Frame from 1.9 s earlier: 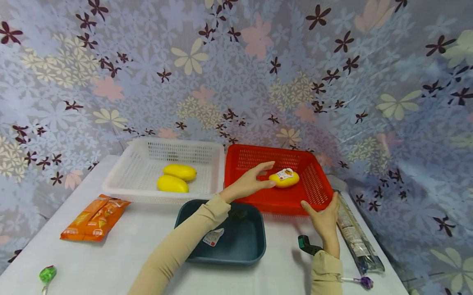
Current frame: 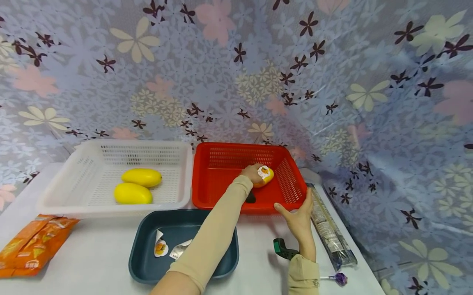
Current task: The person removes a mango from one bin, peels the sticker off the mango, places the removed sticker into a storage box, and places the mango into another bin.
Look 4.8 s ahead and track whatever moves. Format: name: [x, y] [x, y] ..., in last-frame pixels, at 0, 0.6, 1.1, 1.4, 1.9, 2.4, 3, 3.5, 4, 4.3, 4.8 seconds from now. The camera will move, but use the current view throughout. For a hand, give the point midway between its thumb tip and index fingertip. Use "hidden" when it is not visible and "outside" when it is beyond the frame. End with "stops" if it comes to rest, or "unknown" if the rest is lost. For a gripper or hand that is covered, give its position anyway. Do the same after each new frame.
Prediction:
yellow mango: [264, 175] [262, 174] [262, 162] [260, 165] [234, 181] [207, 221] [202, 283] outside outside outside outside
white printed fruit sticker: [264, 172] [262, 169] [259, 156] [256, 159] [230, 175] [202, 217] [198, 281] outside outside outside outside
left hand: [269, 173] [269, 169] [268, 157] [265, 159] [241, 176] [213, 217] [207, 278] outside outside outside outside

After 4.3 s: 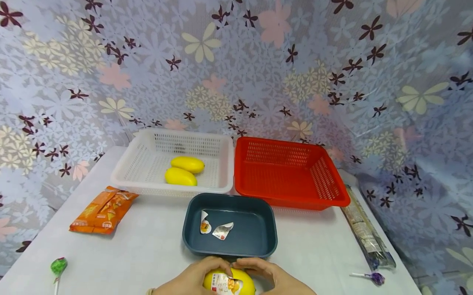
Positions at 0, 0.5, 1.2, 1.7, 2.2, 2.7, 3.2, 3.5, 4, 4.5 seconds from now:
yellow mango: [230, 284] [235, 286] [236, 285] [228, 288] [228, 285] [228, 286] [227, 286] [227, 284] [227, 284] [223, 275]
white printed fruit sticker: [227, 284] [232, 287] [230, 289] [231, 228] [253, 224] [254, 240] stops
left hand: [234, 282] [244, 289] [248, 280] [240, 216] [261, 219] [268, 242] [264, 221] [213, 178] [136, 165] [139, 170]
right hand: [247, 273] [241, 278] [240, 277] [235, 283] [237, 281] [239, 283] [237, 281] [235, 281] [234, 280] [230, 266]

